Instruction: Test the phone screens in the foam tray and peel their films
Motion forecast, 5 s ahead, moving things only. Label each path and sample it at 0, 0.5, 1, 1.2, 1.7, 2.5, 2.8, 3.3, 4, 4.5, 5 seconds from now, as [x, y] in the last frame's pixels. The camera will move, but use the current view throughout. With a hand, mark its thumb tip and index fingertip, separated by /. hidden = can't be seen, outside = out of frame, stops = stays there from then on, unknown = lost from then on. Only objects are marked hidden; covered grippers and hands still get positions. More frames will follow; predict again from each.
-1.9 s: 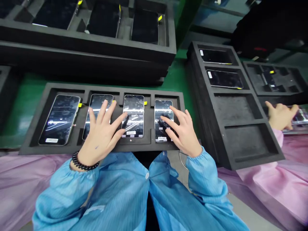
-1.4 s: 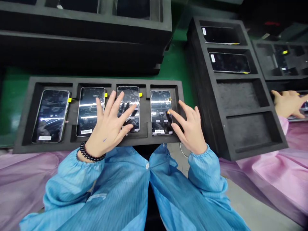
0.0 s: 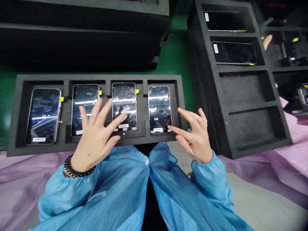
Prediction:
left hand: [119, 133]/[127, 113] [95, 152]/[114, 132] [119, 152]/[130, 128] [111, 155]/[125, 126] [117, 148]/[131, 123] [101, 145]/[116, 114] [88, 113]/[107, 93] [124, 96]/[132, 86] [126, 91]/[131, 85] [114, 92]/[117, 88] [121, 116]/[120, 100]
right hand: [175, 132]/[168, 128] [161, 138]/[155, 132] [159, 135]/[152, 132] [159, 136]/[153, 133] [167, 127]/[160, 120] [166, 128]/[160, 116] [181, 111]/[177, 101] [155, 94]/[152, 89] [159, 95]/[156, 92] [171, 94]/[167, 92] [172, 112]/[168, 107]

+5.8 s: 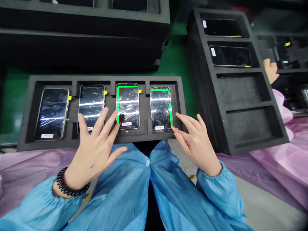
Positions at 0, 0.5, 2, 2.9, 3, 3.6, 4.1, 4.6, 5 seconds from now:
left hand: [127, 145]/[125, 124] [118, 152]/[123, 133] [122, 149]/[132, 131] [141, 104]/[142, 93] [141, 100]/[141, 89] [141, 99]/[140, 89] [139, 98]/[139, 89] [116, 140]/[122, 128] [99, 135]/[109, 127]
right hand: [176, 133]/[171, 128] [176, 134]/[172, 132] [173, 134]/[167, 130] [155, 101]/[150, 96] [155, 98]/[151, 92] [155, 95]/[150, 91] [156, 96]/[151, 93] [164, 136]/[158, 134] [140, 135]/[137, 130]

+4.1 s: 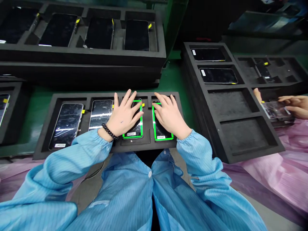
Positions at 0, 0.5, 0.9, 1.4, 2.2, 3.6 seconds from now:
left hand: [142, 111]/[142, 103] [121, 149]/[127, 138] [108, 143]/[116, 137] [90, 134]/[104, 129] [91, 133]/[102, 130] [95, 132]/[104, 131]
right hand: [156, 109]/[152, 107] [165, 145]/[159, 144] [143, 144]/[140, 139] [137, 136]/[135, 134] [145, 135]/[145, 138] [124, 104]/[122, 102]

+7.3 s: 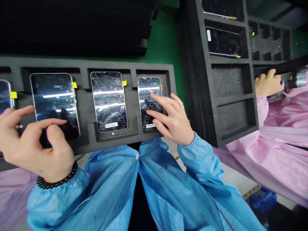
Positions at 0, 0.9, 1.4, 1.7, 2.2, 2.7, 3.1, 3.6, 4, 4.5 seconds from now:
left hand: [60, 127]/[63, 116] [60, 127]/[66, 117] [59, 128]/[64, 114] [59, 127]/[64, 115] [56, 128]/[64, 120] [56, 129]/[63, 119] [57, 130]/[62, 115] [55, 127]/[62, 119] [52, 128]/[61, 124] [50, 127]/[60, 124]
right hand: [153, 117]/[147, 112] [159, 97]/[155, 91] [152, 129]/[146, 124] [150, 130]/[145, 135] [142, 84]/[138, 79] [154, 110]/[149, 104] [167, 129]/[160, 125] [143, 97]/[139, 96] [120, 80]/[119, 74] [114, 99]/[114, 93]

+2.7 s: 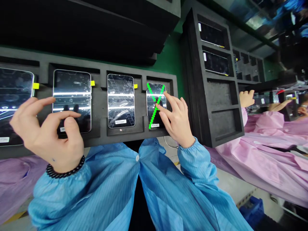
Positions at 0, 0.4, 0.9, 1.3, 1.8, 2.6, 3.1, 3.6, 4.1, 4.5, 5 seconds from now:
black foam tray holding four phones: [99, 102] [99, 102] [99, 102] [99, 102] [99, 102] [99, 102] [99, 102] [99, 102] [99, 102] [102, 104] [116, 109]
left hand: [76, 120]/[82, 112] [76, 121]/[81, 109] [76, 118]/[81, 112] [73, 119]/[80, 116] [72, 118]/[79, 116] [69, 117]/[78, 116] [67, 118]/[77, 117] [65, 118]/[79, 116] [66, 119]/[77, 115] [90, 142]/[80, 139] [113, 141]/[112, 142]
right hand: [160, 112]/[155, 106] [170, 129]/[163, 126] [155, 99]/[149, 98] [134, 84]/[131, 78] [127, 99]/[126, 94] [106, 127]/[110, 126] [110, 80]/[110, 77] [125, 113]/[123, 106] [134, 127]/[137, 134] [151, 131]/[144, 115] [148, 37]/outside

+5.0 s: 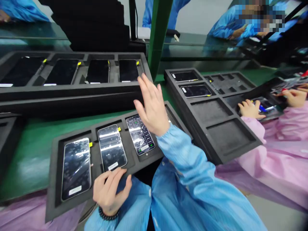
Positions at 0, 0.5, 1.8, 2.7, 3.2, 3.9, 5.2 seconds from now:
black foam tray holding four phones: [126, 142] [127, 142] [131, 144] [128, 145] [111, 141] stops
left hand: [125, 171]/[124, 171] [122, 177]/[124, 171] [92, 151]/[63, 139] unknown
right hand: [136, 100]/[135, 81] [194, 131]/[203, 115] [145, 130]/[142, 126] [174, 123]/[172, 114] [167, 154]/[158, 150] [159, 170]/[151, 157] [160, 172]/[156, 147]

